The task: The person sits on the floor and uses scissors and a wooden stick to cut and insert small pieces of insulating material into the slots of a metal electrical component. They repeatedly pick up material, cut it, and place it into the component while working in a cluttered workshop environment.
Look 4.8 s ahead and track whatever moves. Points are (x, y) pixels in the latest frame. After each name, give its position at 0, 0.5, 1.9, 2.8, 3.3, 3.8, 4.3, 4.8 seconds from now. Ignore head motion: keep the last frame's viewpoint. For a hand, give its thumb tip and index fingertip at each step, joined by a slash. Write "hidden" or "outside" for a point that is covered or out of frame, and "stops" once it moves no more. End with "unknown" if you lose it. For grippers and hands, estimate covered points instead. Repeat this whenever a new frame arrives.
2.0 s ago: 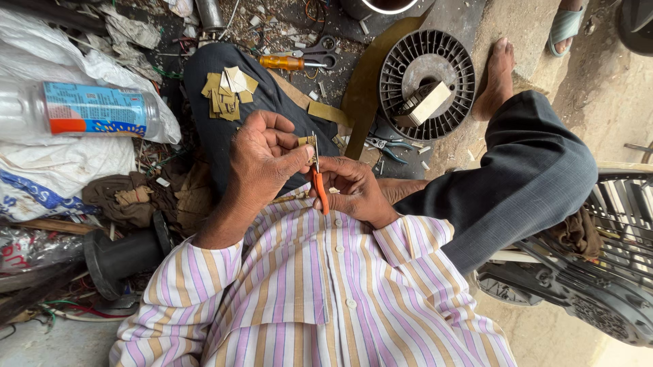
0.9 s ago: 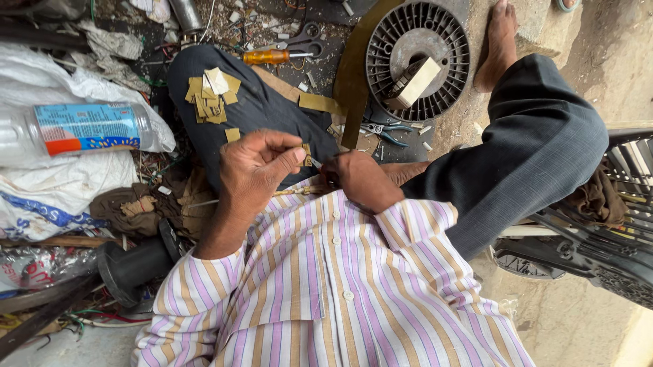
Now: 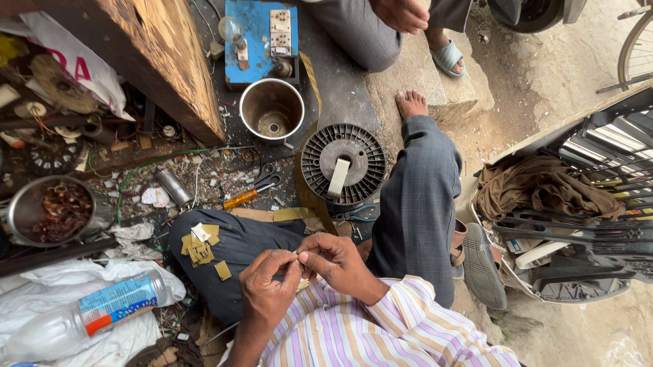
left hand: (295, 261)/(293, 256) (296, 259)/(295, 252) (291, 251)/(294, 254) (293, 248)/(293, 241) (295, 256)/(293, 248) (298, 257)/(298, 254) (300, 259)/(299, 252) (299, 253)/(298, 251)

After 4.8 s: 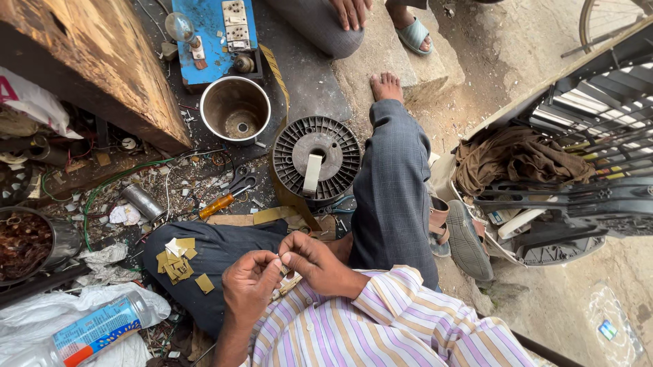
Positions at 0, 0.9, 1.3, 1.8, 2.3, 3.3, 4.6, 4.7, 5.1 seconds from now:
left hand: (280, 261)/(279, 259) (271, 265)/(277, 265) (276, 264)/(276, 261) outside outside (268, 267)/(262, 261) (282, 274)/(281, 266) (278, 271)/(274, 265) (288, 281)/(280, 261)
right hand: (284, 259)/(282, 260) (289, 257)/(287, 261) (293, 256)/(287, 257) (291, 355)/(291, 338) outside (286, 262)/(290, 258) (296, 254)/(294, 251) (292, 259)/(289, 254) (290, 275)/(287, 271)

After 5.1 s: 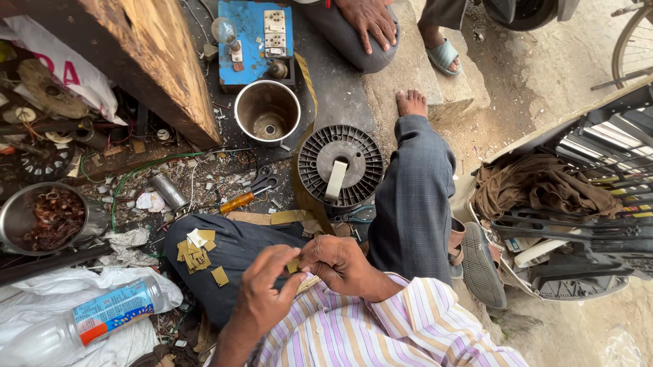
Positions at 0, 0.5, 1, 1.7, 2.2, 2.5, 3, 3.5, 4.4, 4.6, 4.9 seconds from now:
small olive insulation paper piece: (294, 265) (297, 260) (299, 255) (300, 247) (303, 248) hidden hidden hidden (301, 245) stops
square slotted metal stator core: (336, 180) (336, 180) (336, 180) (336, 222) (321, 239) (320, 241) (318, 241) (321, 242) (320, 241) stops
left hand: (300, 272)/(295, 252) (302, 272)/(300, 255) (293, 264)/(293, 254) (299, 252)/(292, 242) (301, 251)/(298, 244) (298, 251)/(299, 243) (300, 248)/(299, 242) (305, 249)/(306, 240) (300, 248)/(296, 242) (303, 250)/(299, 245) (298, 250)/(292, 242)
right hand: (304, 267)/(302, 263) (307, 269)/(303, 264) (337, 211)/(366, 168) (345, 251)/(341, 192) (323, 276)/(322, 211) (319, 278)/(320, 215) (317, 279)/(318, 219) (319, 279)/(321, 218) (319, 278)/(323, 216) stops

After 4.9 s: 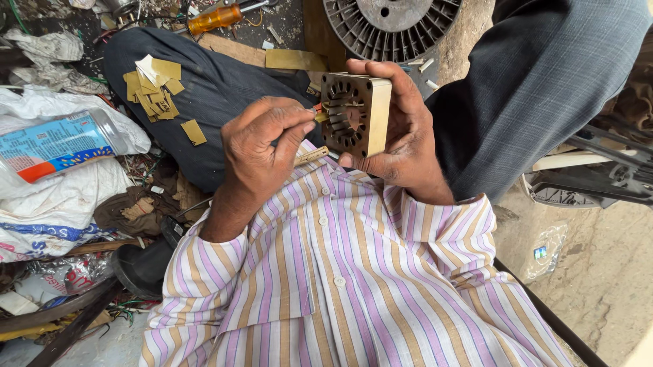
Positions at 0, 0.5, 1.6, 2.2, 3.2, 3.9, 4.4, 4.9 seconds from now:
small olive insulation paper piece: (320, 117) hidden hidden hidden hidden (342, 112) (347, 117) (346, 115)
square slotted metal stator core: (355, 114) (356, 122) (345, 107) (330, 94) (337, 98) (366, 114) (373, 114) (375, 114)
left hand: (314, 121)/(307, 110) (323, 125)/(317, 119) (341, 137)/(330, 108) (332, 137)/(317, 99) (334, 131)/(326, 106) (335, 109)/(327, 105) (338, 115)/(342, 102) (339, 127)/(345, 112)
right hand: (342, 167)/(370, 75) (345, 172)/(370, 82) (332, 162)/(382, 59) (352, 109)/(365, 67) (350, 106)/(361, 65) (363, 108)/(355, 75) (368, 105)/(357, 75) (371, 106)/(362, 74)

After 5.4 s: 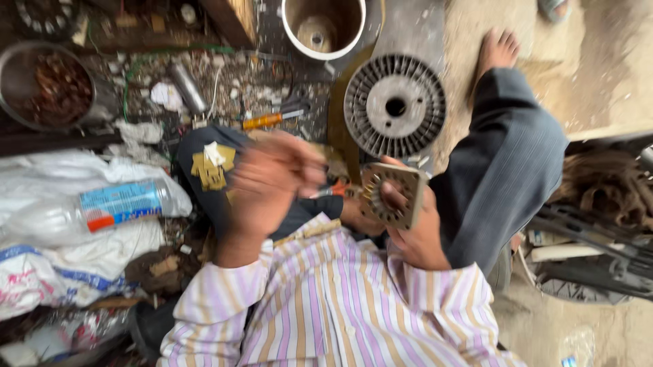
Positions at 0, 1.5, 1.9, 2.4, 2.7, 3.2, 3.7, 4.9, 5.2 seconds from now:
small olive insulation paper piece: (368, 192) hidden (406, 177) (398, 173) (398, 178) (398, 175) (397, 171) (398, 177) (391, 181)
square slotted metal stator core: (392, 195) (425, 184) (430, 182) (422, 179) (423, 184) (417, 185) (420, 183) (421, 193) (414, 195)
large grey-handled scissors: (289, 107) hidden (302, 156) (340, 160) (348, 170) (351, 156) (333, 172) (350, 192) (338, 170)
left hand: (288, 153)/(314, 152) (297, 83)/(294, 78) (351, 167)/(345, 160) (382, 168)/(378, 157) (389, 174)/(386, 170) (387, 164)/(384, 161) (364, 172)/(358, 164) (386, 185)/(381, 182) (376, 175)/(371, 169)
right hand: (386, 184)/(387, 161) (429, 175)/(427, 148) (424, 179)/(426, 154) (420, 171)/(423, 148) (421, 176)/(423, 154) (415, 177)/(423, 157) (416, 173)/(422, 151) (418, 179)/(429, 159) (413, 178)/(423, 159)

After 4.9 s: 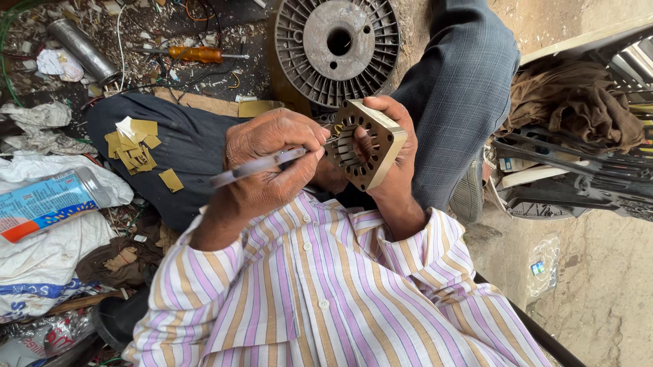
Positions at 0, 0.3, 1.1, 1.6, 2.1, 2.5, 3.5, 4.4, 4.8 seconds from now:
square slotted metal stator core: (365, 145) (359, 148) (349, 130) (339, 157) (354, 139) (356, 139) (361, 134) (347, 143) (354, 136)
large grey-handled scissors: (273, 162) (258, 135) (326, 133) (210, 96) (237, 142) (252, 130) (243, 146) (241, 131) (238, 148)
left hand: (316, 147)/(309, 145) (307, 134)/(299, 127) (336, 124)/(323, 119) (252, 87)/(276, 98) (301, 136)/(291, 130) (304, 125)/(297, 121) (307, 137)/(298, 133) (301, 127)/(295, 125) (291, 145)/(295, 143)
right hand: (360, 129)/(371, 102) (355, 128)/(364, 103) (354, 133)/(346, 100) (337, 158)/(313, 122) (343, 130)/(329, 97) (343, 127)/(335, 96) (353, 123)/(343, 89) (336, 131)/(338, 97) (347, 127)/(345, 97)

